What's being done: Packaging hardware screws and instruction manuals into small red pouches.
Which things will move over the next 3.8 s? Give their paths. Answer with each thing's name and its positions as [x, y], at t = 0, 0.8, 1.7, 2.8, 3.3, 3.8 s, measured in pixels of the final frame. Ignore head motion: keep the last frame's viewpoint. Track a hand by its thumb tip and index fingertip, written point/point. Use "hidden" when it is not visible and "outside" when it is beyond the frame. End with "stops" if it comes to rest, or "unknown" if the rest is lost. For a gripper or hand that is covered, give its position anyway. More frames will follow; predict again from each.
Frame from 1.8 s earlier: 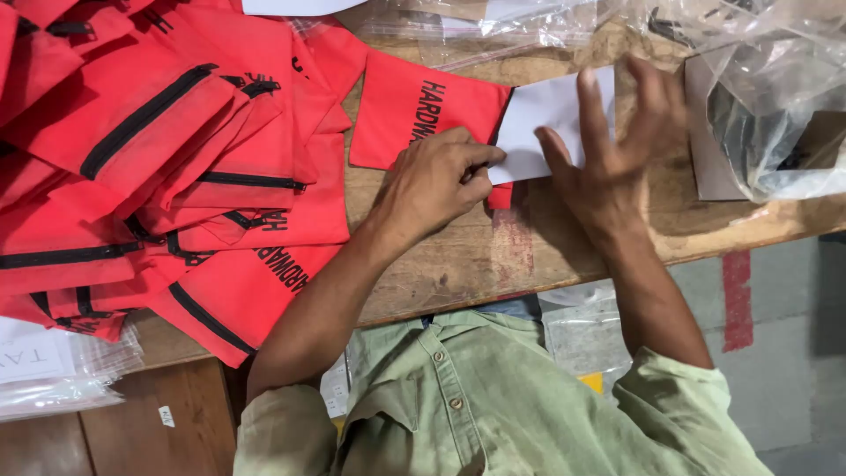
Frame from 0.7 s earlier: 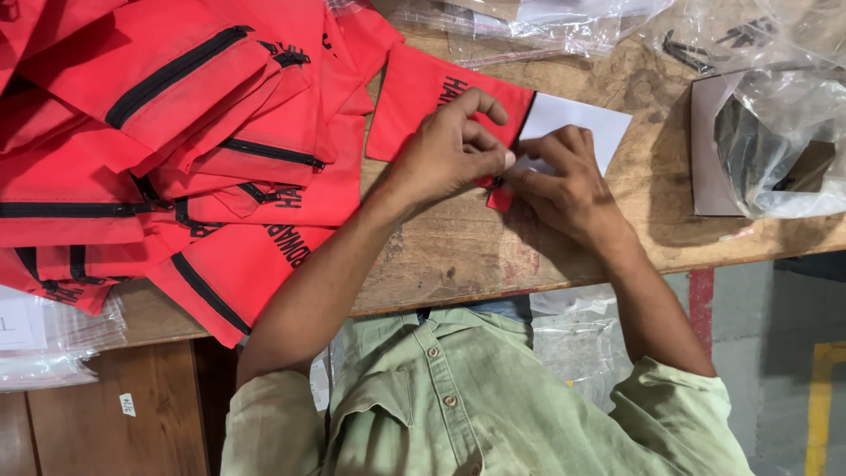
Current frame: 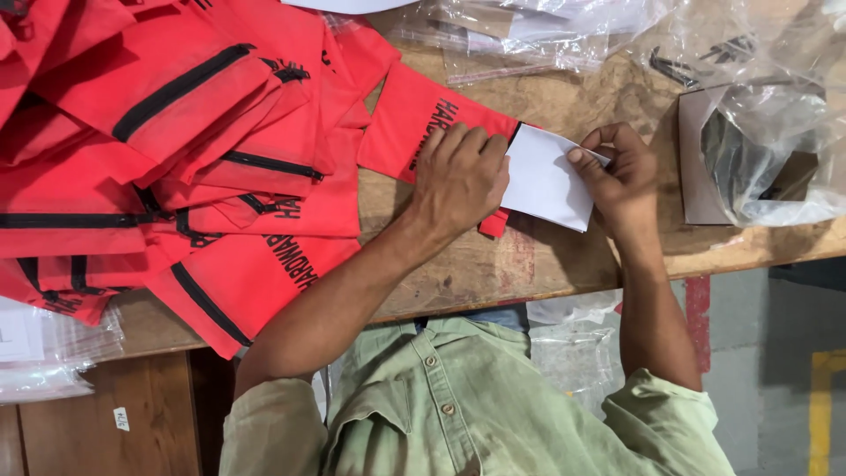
red zippered hardware pouch: [436, 136] [455, 118] [462, 132] [450, 125] [458, 123] [463, 126]
left hand: [506, 162]/[495, 153] [519, 158]/[510, 154] [517, 152]/[505, 148] [496, 148]/[483, 144] [507, 141]/[489, 145] [509, 144]/[492, 147]
right hand: [573, 150]/[585, 146] [561, 180]/[556, 172] [535, 176]/[577, 126] [340, 306]/[309, 283] unknown

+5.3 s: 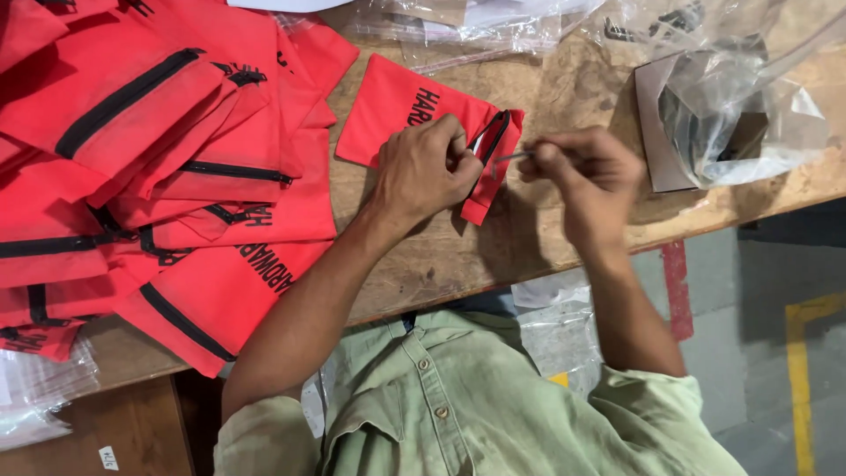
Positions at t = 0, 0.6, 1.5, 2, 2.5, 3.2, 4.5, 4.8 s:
red zippered hardware pouch: [427, 128] [429, 135] [426, 134] [431, 138] [442, 139] [437, 137] [419, 149] [419, 149]
bunch of small black screws: hidden hidden hidden hidden hidden hidden [476, 51] [453, 58]
bunch of small black screws: hidden hidden hidden hidden hidden hidden [422, 122] [365, 105]
left hand: [469, 157]/[452, 153] [471, 157]/[456, 158] [471, 157]/[457, 158] [479, 157]/[463, 157] [495, 166]/[479, 161] [492, 165]/[477, 161] [412, 106]/[429, 59] [374, 77]/[389, 51]
right hand: [551, 149]/[554, 144] [487, 163]/[483, 146] [514, 196]/[492, 168] [505, 199]/[485, 164] [735, 151]/[724, 139] [740, 142]/[742, 125] [488, 31]/[468, 27] outside/[449, 13]

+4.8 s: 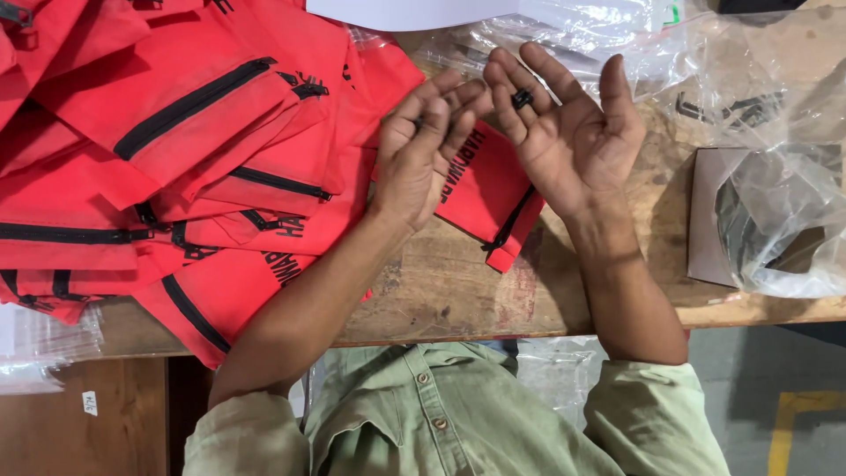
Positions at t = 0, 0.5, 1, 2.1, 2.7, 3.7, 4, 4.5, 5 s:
bunch of small black screws: [521, 99] [477, 131] [469, 126] [486, 134] [480, 138] [471, 142] [468, 150] stops
bunch of small black screws: [420, 124] [401, 126] [408, 127] [417, 134] [418, 145] [422, 140] [422, 139] [435, 144] [431, 151]
left hand: [436, 100]/[456, 75] [432, 91]/[455, 104] [442, 98]/[460, 100] [462, 113]/[470, 107] [430, 91]/[457, 90] [458, 116]/[486, 118] [462, 113]/[462, 68] [439, 101]/[465, 74] [440, 114]/[467, 78]
right hand: [618, 58]/[527, 53] [492, 114]/[471, 98] [490, 141]/[472, 90] [507, 112]/[478, 88] [529, 89]/[464, 92] [514, 96]/[461, 99] [508, 101]/[447, 107] [507, 104]/[466, 109] [503, 107]/[452, 113]

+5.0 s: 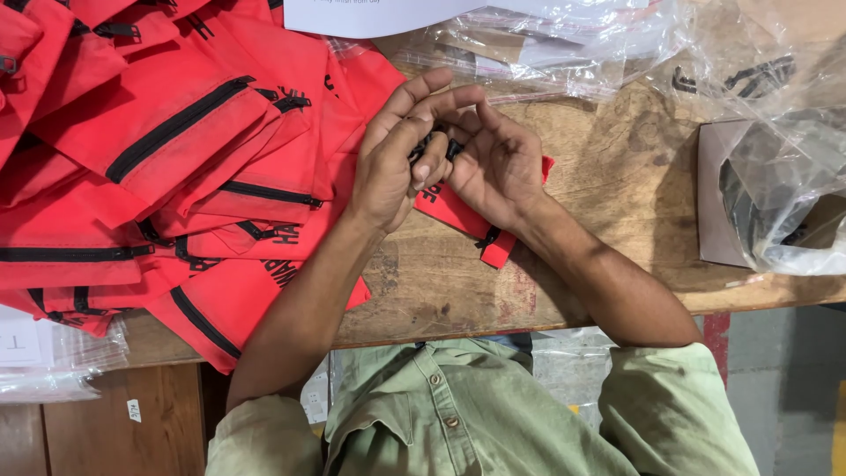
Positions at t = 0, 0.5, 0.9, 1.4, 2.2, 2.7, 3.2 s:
bunch of small black screws: [452, 148] [452, 148] [451, 143] [447, 157] [441, 175] [445, 184] hidden
bunch of small black screws: [418, 151] [414, 152] [415, 159] [448, 161] hidden hidden hidden
left hand: [422, 114]/[447, 74] [418, 120]/[449, 75] [426, 124]/[439, 60] [444, 139]/[446, 107] outside outside [599, 250]/[620, 243]
right hand: [488, 99]/[437, 111] [487, 102]/[442, 106] [485, 98]/[428, 110] [454, 111]/[432, 118] [444, 143]/[420, 153] [446, 155]/[420, 166] [440, 165]/[408, 150]

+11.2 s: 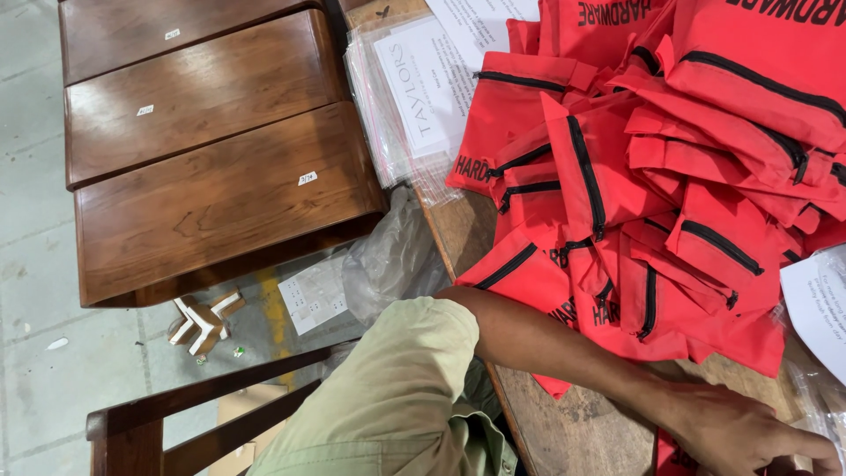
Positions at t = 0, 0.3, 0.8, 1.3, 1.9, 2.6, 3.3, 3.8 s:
bunch of small black screws: hidden hidden [786, 468] [783, 459] [773, 453] [771, 451] [771, 451] [772, 444]
left hand: outside/[829, 470] [801, 420]/[823, 421] [773, 354]/[814, 380] [752, 388]/[820, 379] [748, 387]/[821, 376] [764, 396]/[817, 377] [743, 388]/[819, 378] [774, 366]/[817, 373]
right hand: outside/[832, 467] [783, 460]/[756, 440] outside/[826, 459] [791, 473]/[815, 442] [802, 474]/[809, 439] [804, 471]/[804, 435] [808, 474]/[803, 437] outside/[801, 430]

